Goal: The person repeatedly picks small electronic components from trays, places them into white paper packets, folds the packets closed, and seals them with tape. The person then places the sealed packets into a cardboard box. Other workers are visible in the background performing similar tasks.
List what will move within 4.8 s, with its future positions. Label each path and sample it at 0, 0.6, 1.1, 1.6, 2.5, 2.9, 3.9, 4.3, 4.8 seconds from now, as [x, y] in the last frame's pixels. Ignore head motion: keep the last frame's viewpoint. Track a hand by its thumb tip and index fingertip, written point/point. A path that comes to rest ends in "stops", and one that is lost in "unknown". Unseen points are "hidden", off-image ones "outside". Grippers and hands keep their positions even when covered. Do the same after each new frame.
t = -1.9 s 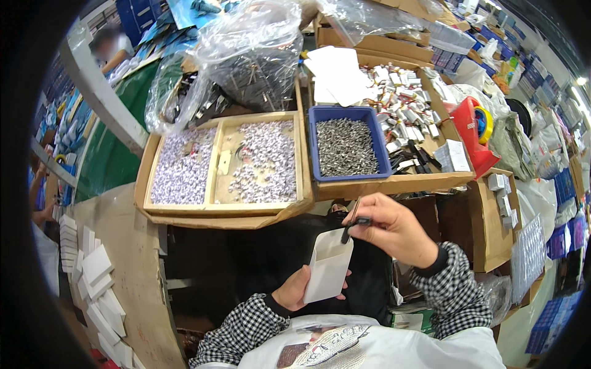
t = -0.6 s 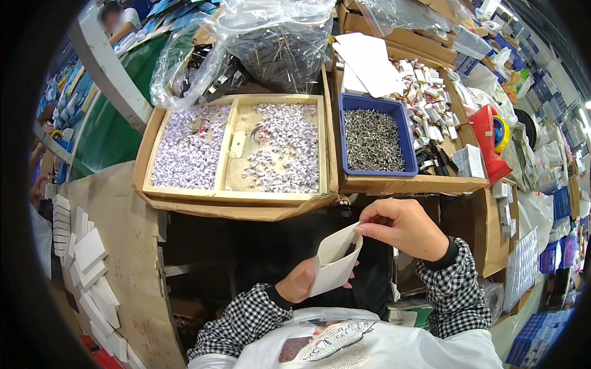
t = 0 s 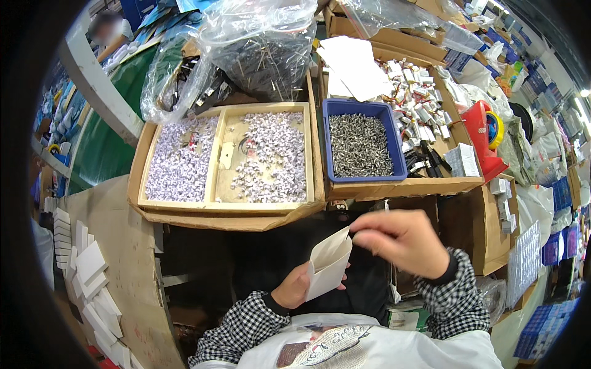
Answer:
small white paper box: [329, 265] [316, 262] [316, 257] [311, 259] [306, 258] [303, 258] [299, 261] [299, 265] [345, 273]
left hand: [303, 273]/[341, 257] [285, 267]/[331, 252] [283, 262]/[334, 249] [275, 261]/[332, 248] [271, 262]/[325, 250] [269, 264]/[323, 252] [264, 266]/[320, 253] [264, 268]/[321, 254] [307, 281]/[365, 266]
right hand: [359, 239]/[356, 230] [353, 146]/[357, 142] [370, 147]/[371, 144] [299, 225]/[299, 215] [240, 127]/[242, 123] [200, 139]/[202, 134] [242, 127]/[244, 121] [287, 234]/[291, 226] [375, 255]/[377, 237]

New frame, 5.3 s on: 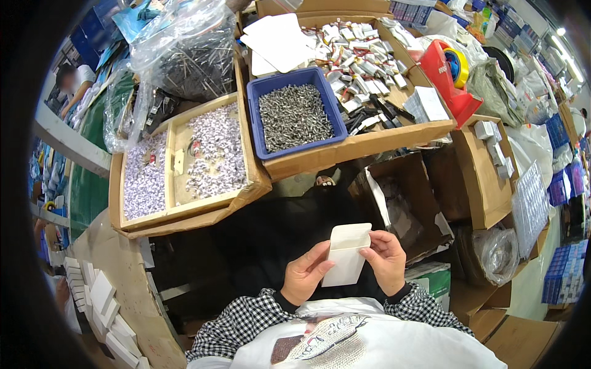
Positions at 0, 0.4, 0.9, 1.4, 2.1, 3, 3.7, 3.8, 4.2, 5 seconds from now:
small white paper box: [346, 256] [335, 262] [331, 269] [336, 272] [339, 275] [337, 275] [334, 280] [336, 275] stops
left hand: [331, 265]/[328, 238] [322, 257]/[325, 249] [314, 253]/[316, 237] [331, 263]/[331, 248] [335, 271]/[337, 250] [324, 274]/[331, 261] [327, 269]/[334, 262] [326, 267]/[333, 260] [326, 264]/[332, 257] [325, 264]/[330, 257]
right hand: [361, 252]/[368, 233] [348, 251]/[348, 245] [343, 251]/[338, 242] [347, 259]/[340, 248] [349, 258]/[348, 252] [353, 269]/[350, 257] [345, 268]/[342, 258] [349, 264]/[345, 254] [485, 99]/[480, 97] [486, 85]/[481, 91]

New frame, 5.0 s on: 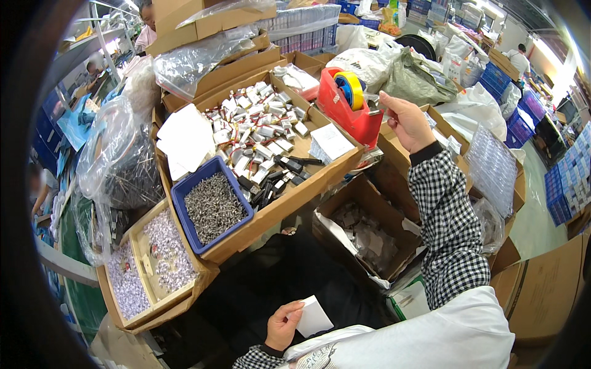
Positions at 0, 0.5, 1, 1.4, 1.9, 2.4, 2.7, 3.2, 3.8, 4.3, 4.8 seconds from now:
small white paper box: [313, 316] [312, 317] [311, 316] [306, 316] [306, 317] [306, 314] [311, 314] [241, 346] hidden hidden hidden
small white paper box: [187, 137] [187, 137] [187, 137] [187, 137] [187, 137] [187, 137] [187, 137] [187, 137] [187, 137] [187, 137] [178, 155]
strip of clear tape: [373, 99] [378, 120] [362, 177] [312, 307] hidden hidden hidden hidden hidden hidden hidden
left hand: [301, 313]/[303, 305] [300, 314]/[301, 306] [303, 315]/[301, 304] [303, 316]/[301, 302] [305, 319]/[301, 304] [305, 317]/[303, 299] [308, 310]/[306, 306] [237, 343]/[223, 326] unknown
right hand: [384, 91]/[382, 99] [387, 121]/[381, 123] [368, 186]/[364, 187] [315, 303]/[314, 289] [309, 306]/[310, 293] [308, 304]/[312, 293] [311, 306]/[314, 291] [285, 315]/[273, 305] [283, 334]/[278, 332] [206, 138]/[212, 134] [206, 138]/[214, 146]

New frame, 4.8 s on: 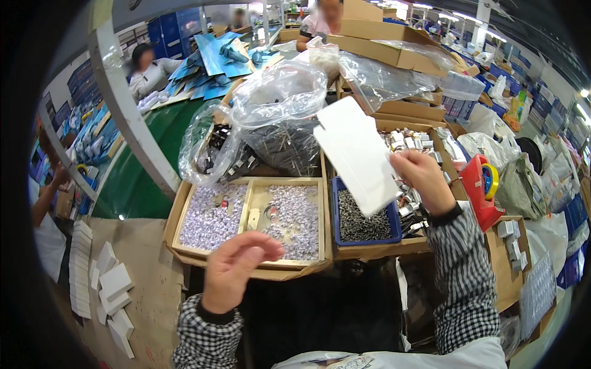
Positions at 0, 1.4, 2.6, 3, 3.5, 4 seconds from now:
small white paper box: [358, 155] [359, 307] [352, 325] [351, 331] [356, 327] [361, 314]
left hand: [259, 250]/[269, 233] [363, 328]/[347, 288] [342, 315]/[344, 300] [343, 321]/[346, 317] [359, 314]/[354, 294] [363, 328]/[353, 291]
right hand: [394, 160]/[392, 169] [367, 322]/[366, 299] [368, 316]/[368, 308] [368, 324]/[367, 317] [369, 315]/[364, 302] [372, 308]/[370, 295]

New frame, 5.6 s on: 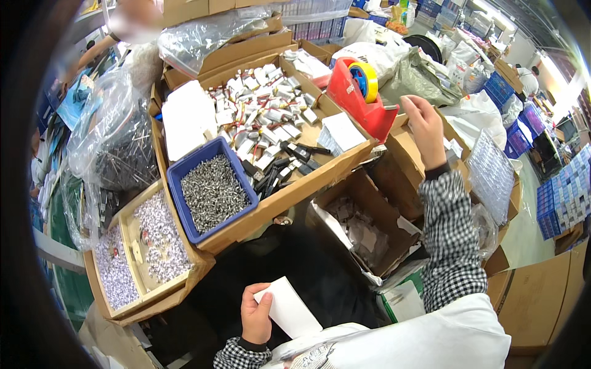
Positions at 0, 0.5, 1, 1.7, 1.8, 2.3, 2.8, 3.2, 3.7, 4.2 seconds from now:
strip of clear tape: [392, 106] [387, 91] [394, 111] [340, 209] [327, 230] [281, 298] hidden hidden hidden hidden
left hand: [270, 295]/[268, 286] [270, 296]/[266, 284] [260, 296]/[255, 285] [274, 295]/[265, 283] [271, 290]/[265, 278] [273, 307]/[265, 294] [276, 311]/[269, 295] [278, 312]/[261, 289] [280, 315]/[274, 296] [272, 305]/[265, 295]
right hand: [404, 112]/[401, 110] [398, 87]/[396, 96] [406, 111]/[398, 114] [398, 123]/[392, 121] [397, 129]/[391, 130] [287, 293]/[282, 281] [284, 292]/[281, 280] [282, 296]/[282, 284] [279, 300]/[281, 284] [286, 320]/[281, 300]

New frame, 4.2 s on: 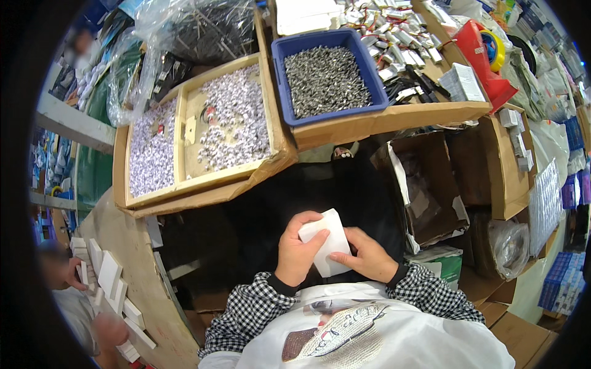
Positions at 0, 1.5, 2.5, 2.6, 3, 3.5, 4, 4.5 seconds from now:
small white paper box: [328, 244] [369, 233] [350, 221] [348, 221] [346, 223] [344, 224] [334, 223] [335, 226]
folded instruction leaflet: hidden [464, 82] [446, 72] [434, 66] [399, 50] [373, 54] [386, 45] [365, 158]
left hand: [326, 233]/[322, 219] [364, 268]/[368, 211] [354, 257]/[347, 202] [353, 256]/[345, 202] [351, 257]/[342, 203] [349, 258]/[340, 205] [335, 257]/[335, 210] [299, 245]/[352, 212]
right hand: [332, 255]/[333, 230] [469, 76]/[460, 65] [459, 62]/[448, 47] [444, 58]/[434, 49] [400, 43]/[393, 36] [374, 48]/[360, 39] [387, 33]/[385, 23] [378, 146]/[378, 114]

